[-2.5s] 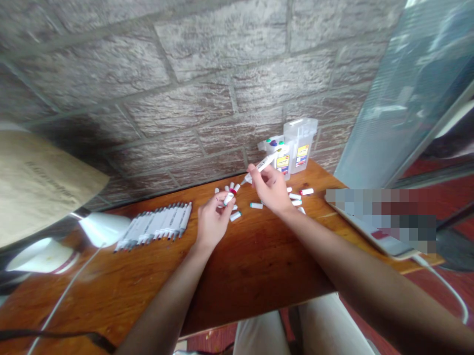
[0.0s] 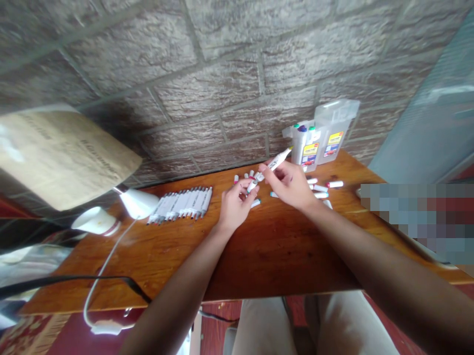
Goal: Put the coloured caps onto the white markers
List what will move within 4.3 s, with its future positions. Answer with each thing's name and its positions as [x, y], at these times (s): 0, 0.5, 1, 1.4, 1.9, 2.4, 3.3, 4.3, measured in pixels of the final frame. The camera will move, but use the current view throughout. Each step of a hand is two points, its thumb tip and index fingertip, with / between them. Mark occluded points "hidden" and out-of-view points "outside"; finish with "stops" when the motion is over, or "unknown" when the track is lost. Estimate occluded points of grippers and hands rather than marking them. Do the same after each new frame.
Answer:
white marker: [273, 166] [289, 153] [285, 157] [287, 156] [281, 160] [282, 158] [280, 159] [275, 162]
white cap with green end: [251, 186] [256, 188] [255, 186] [260, 193] [261, 194] [258, 193] [254, 191] [254, 190]
left hand: [257, 188]/[256, 184] [261, 190]/[260, 186] [261, 190]/[258, 184] [266, 196]/[263, 193] [266, 197]/[265, 194] [264, 196]/[261, 194] [262, 192]/[254, 191] [263, 192]/[255, 192]
right hand: [259, 167]/[263, 177] [276, 149]/[276, 154] [269, 156]/[268, 159] [274, 153]/[270, 156] [270, 157]/[266, 159] [269, 155]/[267, 164] [267, 157]/[265, 172] [262, 161]/[268, 180]

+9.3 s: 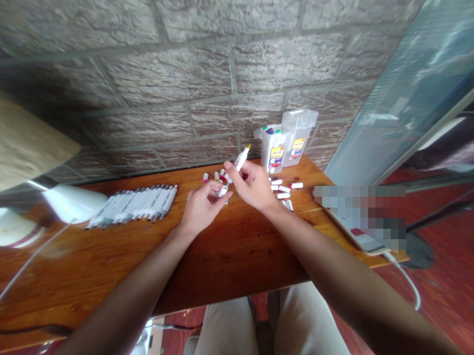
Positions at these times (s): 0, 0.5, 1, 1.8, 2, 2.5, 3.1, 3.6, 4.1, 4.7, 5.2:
white marker: [238, 164] [236, 165] [234, 166] [233, 167] [233, 168] [233, 172] [232, 179] [233, 179] [234, 179] [254, 152] [251, 160]
right hand: [224, 163]/[236, 182] [223, 165]/[237, 182] [220, 168]/[234, 184] [219, 170]/[234, 185] [218, 170]/[231, 185] [222, 171]/[222, 174] [223, 178]/[221, 180] [224, 177]/[221, 180] [223, 176]/[221, 179] [237, 148]/[239, 161] [242, 143]/[238, 169]

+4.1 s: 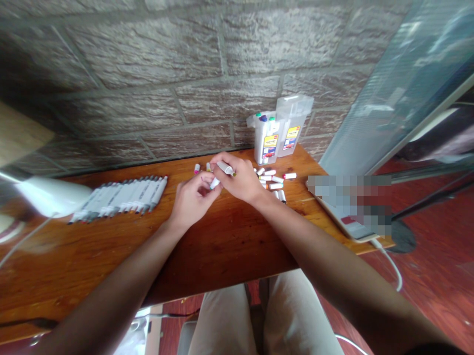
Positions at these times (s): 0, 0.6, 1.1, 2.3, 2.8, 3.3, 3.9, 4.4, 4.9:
white marker: [225, 169] [245, 140] [242, 148] [237, 154] [240, 152] [239, 154] [229, 160] [242, 152] [224, 169]
white cap with green end: [214, 183] [210, 175] [213, 179] [211, 179] [212, 179] [212, 180] [205, 179] [224, 171] hidden
left hand: [220, 186]/[216, 185] [217, 179]/[215, 176] [220, 181]/[218, 178] [217, 179]/[216, 177] [218, 180]/[217, 178] [219, 180]/[218, 177] [215, 179]/[216, 177] [205, 167]/[206, 180] [213, 177]/[207, 192]
right hand: [213, 165]/[211, 169] [226, 134]/[229, 150] [231, 129]/[229, 158] [221, 140]/[223, 161] [227, 137]/[226, 160] [225, 138]/[226, 161] [208, 161]/[212, 178] [221, 151]/[229, 167] [216, 183]/[224, 191]

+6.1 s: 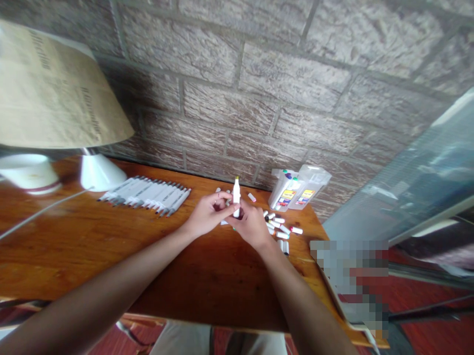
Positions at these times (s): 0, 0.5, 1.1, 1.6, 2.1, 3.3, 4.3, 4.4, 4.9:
white marker: [236, 198] [237, 207] [234, 200] [229, 199] [242, 187] [222, 202] [226, 219] [226, 221] [227, 224]
white cap with green end: hidden hidden hidden [240, 211] hidden [229, 224] [211, 242] stops
white cap with green end: [248, 221] [248, 221] [248, 221] [248, 221] [248, 221] [248, 221] [270, 185] [273, 185] [259, 189]
left hand: [238, 207]/[235, 204] [238, 216]/[231, 217] [237, 211]/[232, 211] [238, 204]/[234, 205] [230, 190]/[227, 194] [226, 189]/[219, 205] [237, 213]/[224, 222] [237, 216]/[224, 224] [238, 220]/[223, 225]
right hand: [226, 216]/[228, 212] [229, 222]/[227, 223] [228, 217]/[231, 219] [229, 207]/[230, 210] [244, 192]/[232, 200] [251, 192]/[248, 200] [269, 184]/[270, 183] [273, 183]/[273, 181] [259, 188]/[257, 183]

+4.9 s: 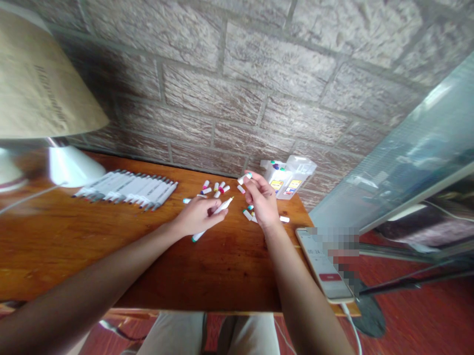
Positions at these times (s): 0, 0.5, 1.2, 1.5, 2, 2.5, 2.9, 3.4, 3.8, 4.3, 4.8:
white marker: [215, 215] [215, 215] [214, 227] [216, 222] [215, 217] [215, 218] [211, 225] stops
white cap with green end: [244, 178] [239, 183] [220, 200] [229, 189] [236, 188] [234, 190] [224, 201] stops
left hand: [226, 211]/[211, 217] [226, 211]/[211, 218] [227, 220]/[212, 226] [228, 220]/[213, 224] [226, 213]/[212, 220] [227, 213]/[211, 219] [225, 217]/[213, 224] stops
right hand: [245, 178]/[244, 174] [238, 182]/[238, 177] [218, 200]/[220, 197] [230, 187]/[230, 186] [238, 182]/[238, 185] [237, 185]/[235, 185] [219, 202]/[220, 203] stops

